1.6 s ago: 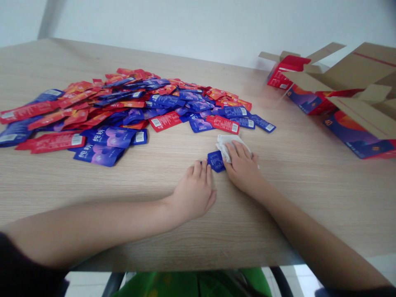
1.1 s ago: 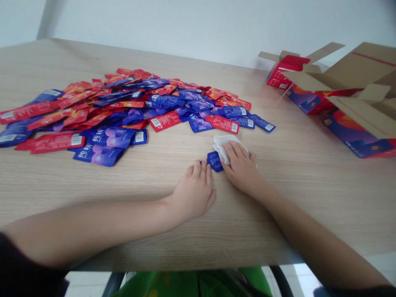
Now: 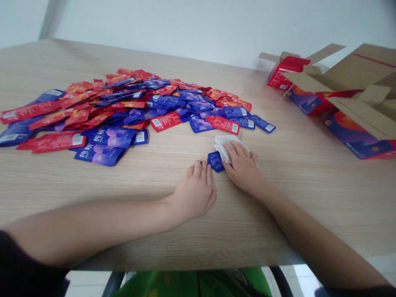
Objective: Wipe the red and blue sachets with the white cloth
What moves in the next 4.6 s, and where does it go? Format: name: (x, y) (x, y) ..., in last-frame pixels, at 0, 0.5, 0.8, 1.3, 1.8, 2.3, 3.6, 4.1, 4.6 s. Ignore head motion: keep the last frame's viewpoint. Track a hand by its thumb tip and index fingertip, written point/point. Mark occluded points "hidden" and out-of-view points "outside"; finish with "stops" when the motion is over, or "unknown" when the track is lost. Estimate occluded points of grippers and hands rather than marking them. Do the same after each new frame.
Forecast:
white cloth: (232, 150) (230, 150) (219, 154) (227, 151) (223, 151) (221, 153) (218, 154) (225, 151) (232, 149)
blue sachet: (217, 162) (215, 162) (237, 151) (214, 162) (211, 163) (237, 150) (237, 151) (211, 163) (216, 161)
right hand: (224, 160)/(223, 146) (223, 162)/(221, 147) (214, 170)/(211, 154) (221, 162)/(219, 148) (217, 165)/(215, 150) (215, 167)/(213, 152) (214, 170)/(210, 155) (219, 165)/(216, 150) (224, 161)/(223, 146)

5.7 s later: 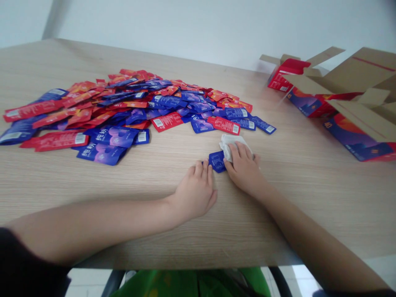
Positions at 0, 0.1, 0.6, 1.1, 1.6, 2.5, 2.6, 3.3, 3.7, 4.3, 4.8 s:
white cloth: (236, 149) (234, 149) (227, 152) (232, 151) (235, 150) (223, 154) (222, 154) (233, 151) (233, 147) (226, 153) (227, 152)
blue sachet: (218, 162) (217, 162) (211, 161) (215, 162) (218, 161) (239, 152) (240, 153) (216, 162) (223, 161) (217, 167) (220, 174)
left hand: (215, 189)/(211, 167) (216, 190)/(211, 167) (216, 190)/(211, 168) (216, 190)/(211, 167) (215, 190)/(210, 167) (216, 190)/(210, 169) (216, 190)/(210, 169) (216, 190)/(211, 167) (216, 190)/(211, 166) (214, 178)/(207, 159) (212, 182)/(206, 167)
right hand: (226, 158)/(229, 145) (225, 160)/(227, 146) (217, 168)/(217, 151) (223, 164)/(224, 149) (228, 160)/(229, 146) (218, 170)/(215, 153) (218, 169)/(215, 152) (224, 164)/(225, 148) (239, 159)/(231, 145) (236, 163)/(226, 155) (235, 162)/(225, 154)

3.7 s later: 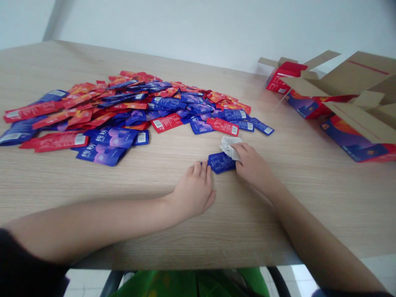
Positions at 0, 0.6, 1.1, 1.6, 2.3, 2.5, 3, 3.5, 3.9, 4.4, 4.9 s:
white cloth: (231, 148) (225, 154) (226, 153) (234, 147) (229, 154) (227, 155) (229, 153) (226, 152) (242, 137) (224, 159) (214, 165)
blue sachet: (222, 162) (216, 167) (219, 174) (221, 159) (217, 167) (216, 168) (220, 170) (217, 172) (223, 166) (211, 172) (232, 161)
left hand: (215, 191)/(210, 167) (213, 179)/(206, 160) (211, 183)/(205, 168) (211, 164)/(209, 166) (211, 173)/(213, 173) (208, 170)/(215, 166) (212, 180)/(220, 169) (210, 198)/(209, 174) (214, 195)/(210, 173) (216, 199)/(207, 174) (211, 198)/(209, 179)
right hand: (238, 160)/(230, 146) (234, 164)/(224, 156) (233, 162)/(224, 155) (239, 157)/(231, 146) (230, 153)/(229, 150) (230, 155)/(229, 151) (230, 150)/(229, 146) (229, 150)/(229, 142) (243, 155)/(240, 131) (223, 176)/(216, 157) (213, 179)/(203, 163)

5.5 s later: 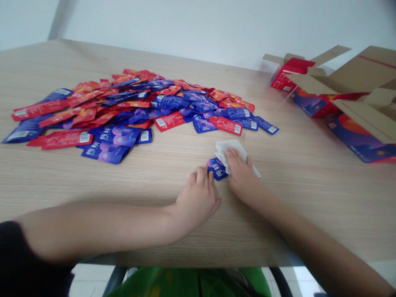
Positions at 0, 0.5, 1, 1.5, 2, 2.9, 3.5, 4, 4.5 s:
white cloth: (234, 156) (235, 155) (235, 154) (235, 154) (233, 157) (235, 155) (227, 160) (231, 158) (231, 158)
right hand: (232, 171)/(223, 154) (231, 169)/(222, 153) (229, 170)/(222, 153) (230, 168)/(222, 152) (227, 171)/(219, 155) (233, 169)/(222, 152) (225, 176)/(213, 159) (227, 173)/(217, 156) (226, 173)/(216, 157)

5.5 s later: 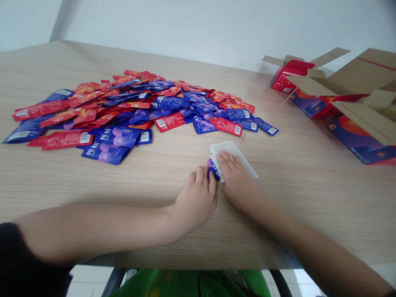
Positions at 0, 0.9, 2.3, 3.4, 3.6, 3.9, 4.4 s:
white cloth: (231, 159) (240, 155) (235, 157) (240, 154) (222, 164) (241, 154) (241, 154)
blue sachet: (213, 170) (220, 167) (218, 168) (221, 167) (236, 158) (221, 167) (221, 167)
right hand: (226, 174)/(216, 157) (237, 167)/(227, 150) (232, 171)/(222, 155) (236, 166)/(228, 150) (218, 180)/(207, 164) (237, 166)/(228, 149) (238, 166)/(229, 150)

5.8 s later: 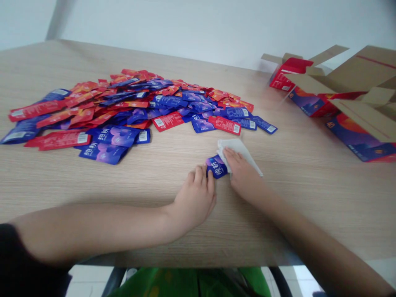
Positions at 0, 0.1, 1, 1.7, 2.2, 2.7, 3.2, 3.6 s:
white cloth: (237, 155) (242, 153) (233, 158) (238, 157) (235, 158) (233, 159) (227, 160) (240, 156)
blue sachet: (218, 167) (220, 165) (215, 168) (217, 167) (215, 168) (214, 168) (210, 169) (218, 165)
right hand: (234, 171)/(220, 153) (240, 166)/(228, 148) (230, 173)/(217, 156) (233, 169)/(222, 153) (229, 171)/(218, 155) (227, 173)/(215, 157) (223, 176)/(211, 160) (237, 168)/(226, 151)

